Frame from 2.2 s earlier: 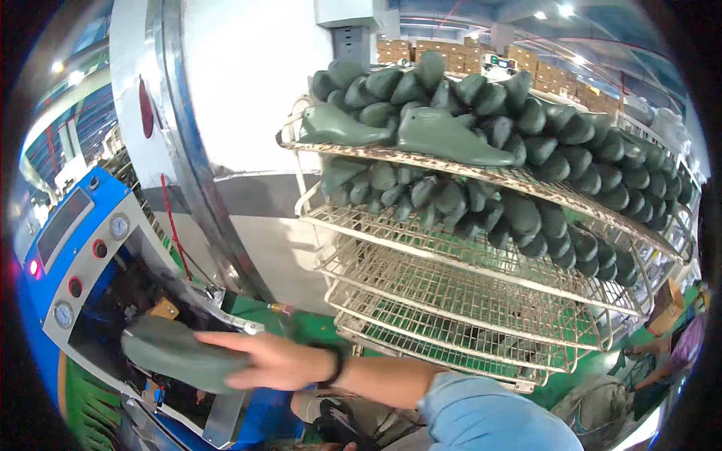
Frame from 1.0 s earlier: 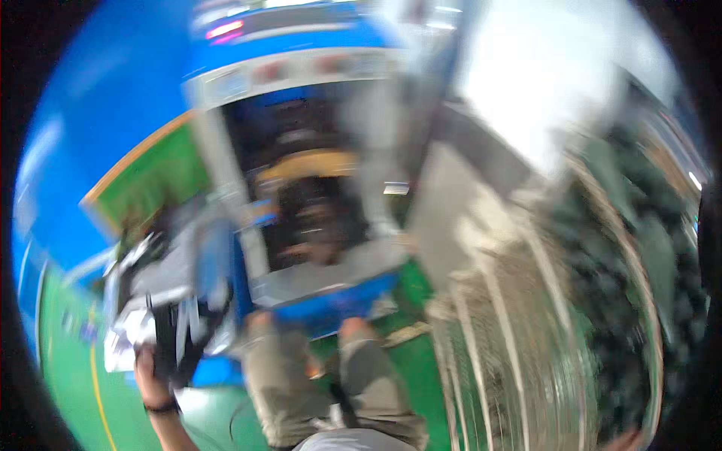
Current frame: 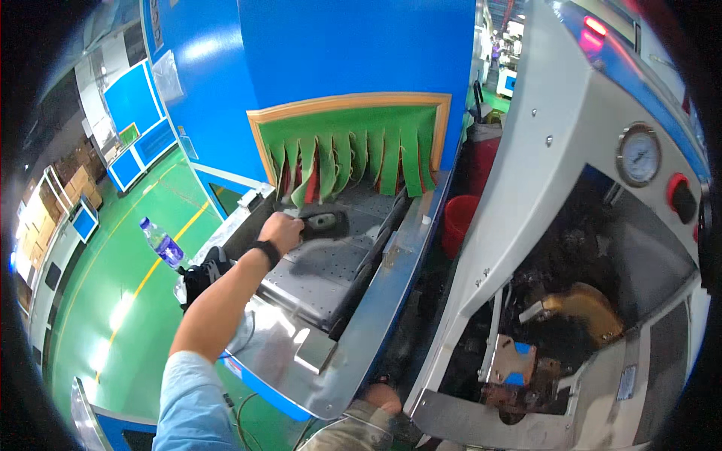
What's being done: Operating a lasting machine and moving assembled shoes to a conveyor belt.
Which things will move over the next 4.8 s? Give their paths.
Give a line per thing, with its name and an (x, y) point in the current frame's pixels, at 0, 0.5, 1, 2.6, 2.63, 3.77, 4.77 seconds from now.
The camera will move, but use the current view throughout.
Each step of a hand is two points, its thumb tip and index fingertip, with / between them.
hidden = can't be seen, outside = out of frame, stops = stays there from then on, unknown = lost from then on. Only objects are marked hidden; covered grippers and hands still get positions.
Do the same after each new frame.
green shoe last: hidden outside outside (584, 363) (585, 373) hidden hidden
black sneaker with white stripes: (205, 278) (205, 278) (205, 278) (205, 278) (205, 278) hidden (240, 270)
black sneaker with white stripes: (319, 224) outside outside (591, 416) (585, 435) outside (261, 309)
left hand: (303, 231)/(300, 237) outside outside outside outside outside (236, 328)/(227, 315)
right hand: outside outside outside (579, 431)/(640, 396) (572, 449)/(634, 420) unknown

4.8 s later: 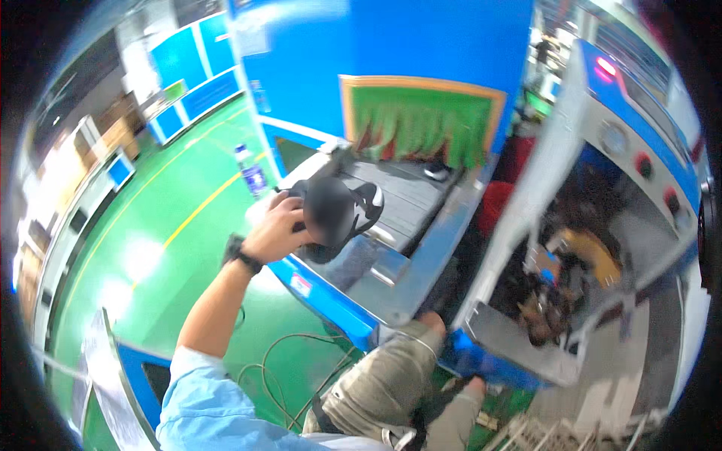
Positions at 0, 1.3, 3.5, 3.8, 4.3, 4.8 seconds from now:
green shoe last: hidden hidden (490, 381) (569, 321) hidden hidden
black sneaker with white stripes: (437, 169) (437, 169) (484, 415) (579, 359) (587, 311) (589, 298)
left hand: (310, 244)/(301, 235) (96, 377)/(96, 378) (467, 401)/(463, 398) (457, 391)/(446, 404) (439, 381)/(439, 389) (447, 381)/(447, 386)

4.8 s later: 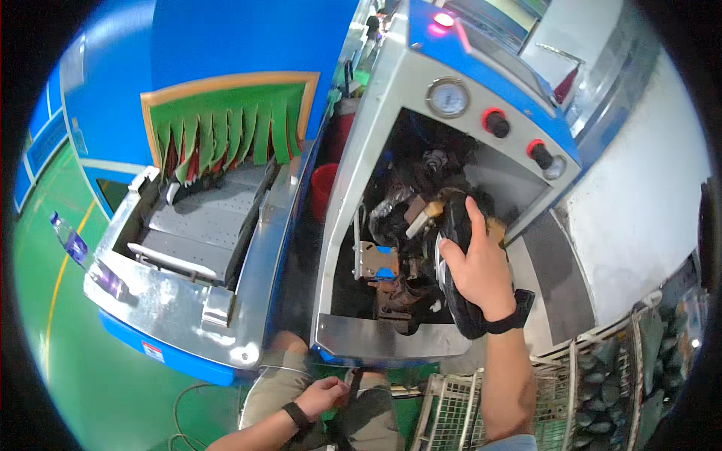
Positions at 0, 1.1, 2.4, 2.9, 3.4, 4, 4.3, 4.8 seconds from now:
green shoe last: hidden hidden hidden hidden hidden (354, 375) (361, 424) (443, 295)
black sneaker with white stripes: (460, 265) (350, 405) (218, 350) (124, 272) stops
black sneaker with white stripes: (192, 185) (192, 185) (192, 185) (192, 185) (188, 189) (381, 398) (386, 440) (479, 319)
left hand: (345, 386)/(348, 390) (320, 380)/(324, 389) (165, 334)/(180, 327) (133, 262)/(122, 252) (193, 200)/(182, 204) (346, 446)/(342, 414) outside/(348, 436) (403, 381)/(406, 399)
right hand: (449, 245)/(475, 198) (487, 382)/(519, 339) unknown

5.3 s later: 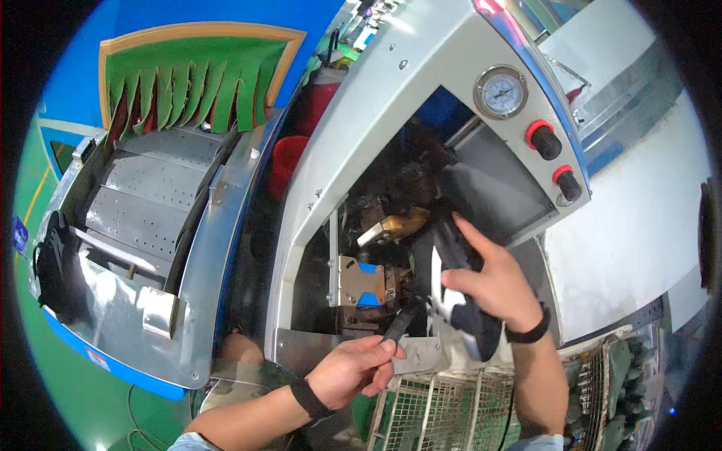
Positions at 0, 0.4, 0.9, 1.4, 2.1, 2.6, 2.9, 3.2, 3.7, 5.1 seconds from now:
black sneaker with white stripes: (457, 284) (449, 283) (398, 427) (341, 441) outside outside outside (70, 284) hidden hidden
left hand: (387, 342)/(400, 357) (381, 352)/(391, 366) (369, 413)/(383, 407) (313, 440)/(315, 430) outside outside outside/(235, 450) (73, 303)/(63, 299) unknown
right hand: (450, 279)/(459, 221) (446, 274)/(479, 218) (410, 449)/(422, 434) (458, 360)/(454, 313) unknown

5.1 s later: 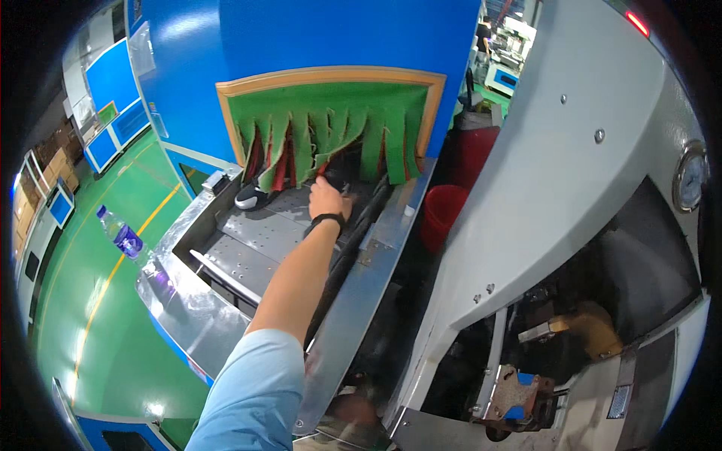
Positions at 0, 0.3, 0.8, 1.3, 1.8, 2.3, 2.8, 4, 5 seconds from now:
green shoe last: hidden hidden hidden outside outside outside outside hidden (562, 435)
black sneaker with white stripes: (337, 177) (306, 242) outside outside (600, 416) (570, 415) outside (584, 388) outside
left hand: (352, 195)/(322, 182) (302, 251)/(301, 226) outside outside outside outside outside outside outside
right hand: outside outside outside outside (600, 412)/(625, 338) (556, 425)/(606, 360) outside (573, 383)/(611, 311) outside

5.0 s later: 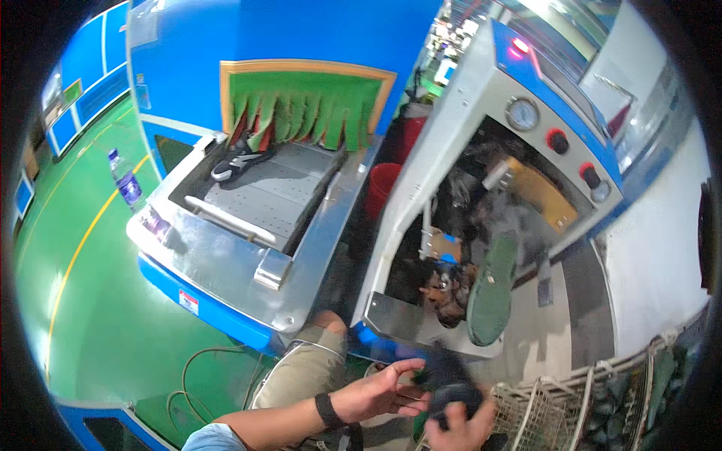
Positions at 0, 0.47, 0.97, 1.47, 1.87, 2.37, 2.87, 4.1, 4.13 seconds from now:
green shoe last: (493, 289) (486, 278) (527, 416) (543, 399) hidden hidden hidden hidden hidden
black sneaker with white stripes: (449, 386) (382, 403) (379, 390) (266, 314) (178, 224) stops
black sneaker with white stripes: (239, 161) (239, 161) (239, 161) (239, 161) (239, 161) (234, 147) (313, 255) (474, 382) (480, 375)
left hand: (397, 372)/(418, 375) (364, 385)/(368, 383) (352, 373)/(357, 377) (260, 341)/(260, 336) (164, 255)/(154, 253) (247, 154)/(228, 139) (301, 265)/(290, 233) (436, 409)/(419, 398) (439, 405)/(422, 399)
right hand: (440, 409)/(458, 395) (492, 275)/(486, 256) (521, 419)/(539, 416) (552, 391)/(548, 391) (513, 397)/(504, 397) (407, 408)/(407, 400) (390, 382)/(399, 351) (487, 376)/(474, 353) (493, 369)/(481, 344)

